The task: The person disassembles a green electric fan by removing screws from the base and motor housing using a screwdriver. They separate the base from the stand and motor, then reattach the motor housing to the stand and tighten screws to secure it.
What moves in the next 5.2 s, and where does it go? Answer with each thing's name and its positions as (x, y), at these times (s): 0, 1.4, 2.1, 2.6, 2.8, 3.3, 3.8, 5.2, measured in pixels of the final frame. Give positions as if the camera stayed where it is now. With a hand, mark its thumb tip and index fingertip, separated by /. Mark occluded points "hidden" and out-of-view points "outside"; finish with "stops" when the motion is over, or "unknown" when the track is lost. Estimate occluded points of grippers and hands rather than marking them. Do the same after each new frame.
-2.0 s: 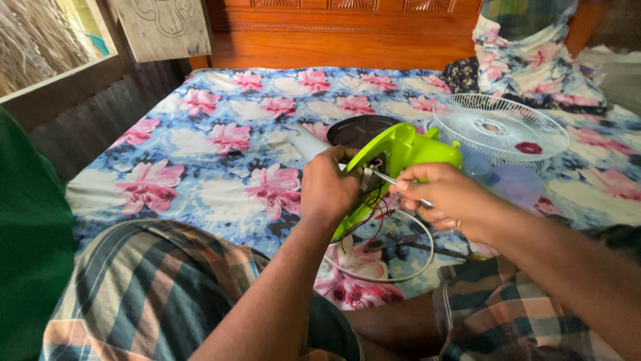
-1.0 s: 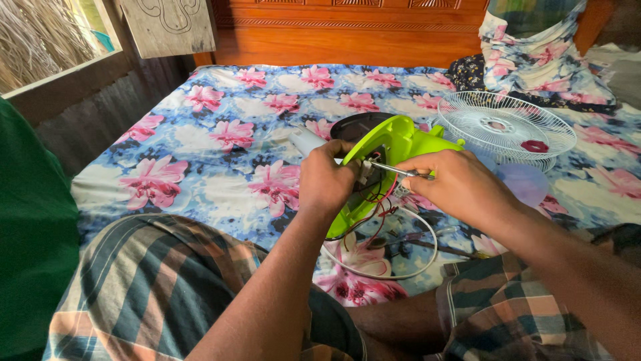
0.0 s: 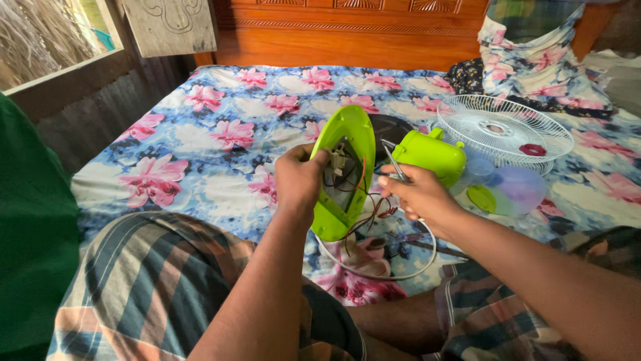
green fan base with grey stand: (343, 172) (347, 169) (351, 170) (358, 174) (358, 174) (358, 172) (361, 172) (355, 171)
small silver screwdriver: (397, 168) (371, 129) (390, 138) (397, 143) (403, 137) (394, 131) (401, 125) (372, 184)
left hand: (326, 151)/(326, 148) (329, 133)/(338, 152) (344, 162)/(334, 149) (351, 160)/(340, 153) (349, 160)/(339, 153) (350, 159)/(337, 154) (352, 157)/(341, 151) (342, 157)/(332, 152)
right hand: (384, 182)/(381, 174) (353, 150)/(356, 153) (373, 132)/(377, 135) (382, 134)/(384, 137) (388, 136)/(390, 136) (377, 154)/(382, 138) (386, 144)/(387, 134) (357, 179)/(355, 175)

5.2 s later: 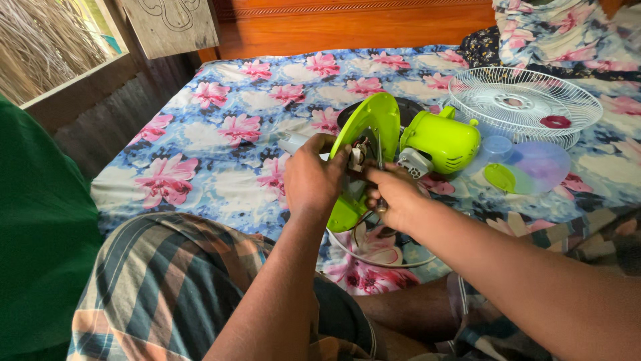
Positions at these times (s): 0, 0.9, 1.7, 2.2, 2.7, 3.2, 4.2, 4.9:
green fan base with grey stand: (361, 160) (336, 158) (338, 138) (335, 138) (339, 142) (335, 146) (340, 138) (306, 122)
small silver screwdriver: (381, 172) (420, 163) (410, 154) (410, 146) (461, 131) (466, 145) (446, 148) (456, 199)
left hand: (346, 147)/(337, 142) (306, 141)/(298, 143) (282, 135)/(288, 137) (279, 134)/(286, 137) (282, 135)/(288, 138) (278, 138)/(284, 142) (271, 133)/(279, 134) (252, 119)/(258, 126)
right hand: (365, 169)/(363, 165) (397, 168)/(392, 156) (388, 174)/(397, 169) (394, 163)/(399, 161) (428, 125)/(432, 131) (439, 150)/(442, 147) (419, 149)/(419, 148) (440, 186)/(435, 184)

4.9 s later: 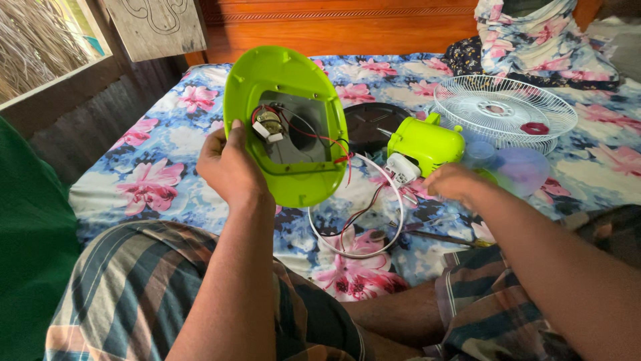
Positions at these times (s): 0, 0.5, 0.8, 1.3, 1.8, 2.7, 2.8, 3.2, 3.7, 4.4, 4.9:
green fan base with grey stand: (286, 127) (336, 133) (326, 123) (331, 88) (327, 99) (221, 193) stops
green fan motor housing: (427, 144) (427, 144) (427, 144) (427, 144) (427, 144) (427, 144) (427, 144) (425, 146) (381, 118) (360, 103) (316, 77)
left hand: (236, 125)/(243, 131) (290, 118)/(287, 117) (268, 109)/(272, 112) (314, 77)/(316, 63) (296, 161)/(328, 135) (194, 174)/(207, 142) (177, 159)/(182, 127) (305, 133)/(307, 124) (335, 143)/(324, 159) (337, 119)/(354, 127) (274, 80)/(306, 77)
right hand: (426, 190)/(421, 188) (419, 147)/(411, 154) (395, 188)/(398, 186) (397, 86)/(371, 109) (386, 77)/(368, 80) (454, 130)/(452, 128) (479, 138)/(490, 130) (433, 169)/(465, 126) (406, 142)/(422, 103) (387, 141)/(420, 69) (409, 109)/(405, 94)

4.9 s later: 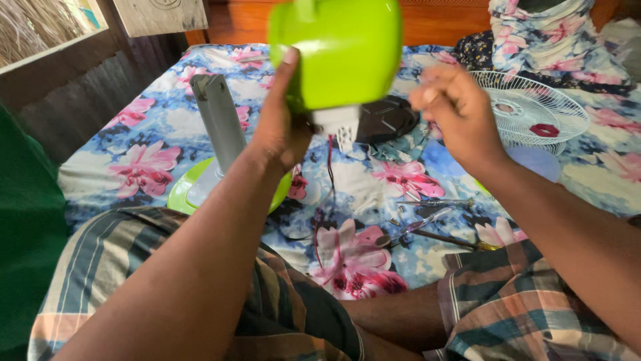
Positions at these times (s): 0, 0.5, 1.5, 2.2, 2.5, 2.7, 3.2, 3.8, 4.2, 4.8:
green fan motor housing: (337, 52) (283, 37) (347, 174) (344, 163) (343, 163) (342, 163) (342, 165) (340, 164) (344, 164) (350, 167)
long yellow-handled screwdriver: (463, 243) (463, 243) (478, 235) (467, 246) (467, 246) (467, 246) (467, 246) (462, 224) (422, 188) (385, 180)
small metal scissors: (409, 230) (409, 230) hidden (419, 212) (418, 209) (455, 184) (434, 178) (431, 176) hidden hidden
left hand: (289, 52)/(322, 54) (214, 30)/(293, 7) (329, 146)/(329, 165) (319, 147)/(316, 165) (318, 155)/(302, 168) (320, 158)/(301, 166) (319, 160)/(302, 164) (316, 159)/(298, 153) (310, 162)/(306, 154) (313, 164)/(306, 156)
right hand: (430, 97)/(426, 80) (357, 182)/(352, 157) (466, 234)/(460, 229) (432, 231)/(422, 220) (432, 226)/(426, 219) (456, 186)/(457, 181) (447, 201)/(456, 194) (438, 222)/(435, 218) (393, 161)/(390, 178) (391, 189)/(380, 179)

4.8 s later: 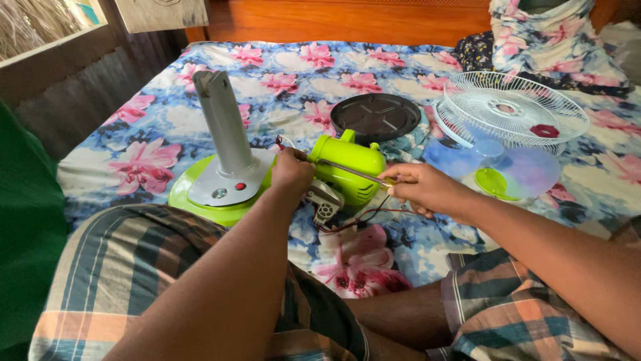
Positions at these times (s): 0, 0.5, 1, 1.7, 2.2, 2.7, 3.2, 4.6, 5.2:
right hand: (390, 191)/(379, 180) (391, 186)/(378, 183) (392, 186)/(382, 185) (390, 183)/(387, 199) (383, 183)/(381, 189) (387, 181)/(382, 178) (385, 196)/(379, 185) (392, 172)/(384, 180) (388, 186)/(386, 181)

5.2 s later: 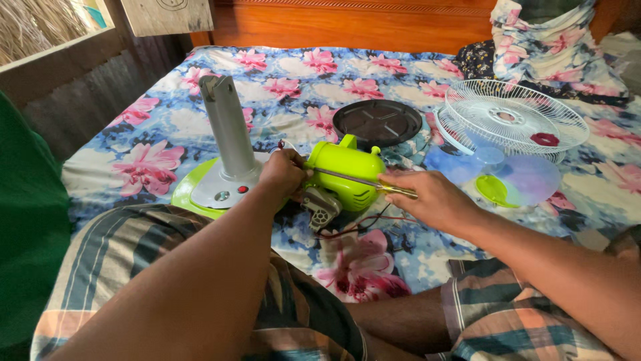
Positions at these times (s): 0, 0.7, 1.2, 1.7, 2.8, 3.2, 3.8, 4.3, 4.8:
right hand: (392, 192)/(390, 187) (397, 174)/(384, 183) (393, 184)/(389, 183) (389, 200)/(380, 183) (392, 196)/(381, 187) (397, 179)/(382, 187) (403, 177)/(386, 188) (398, 185)/(384, 191) (390, 194)/(387, 183)

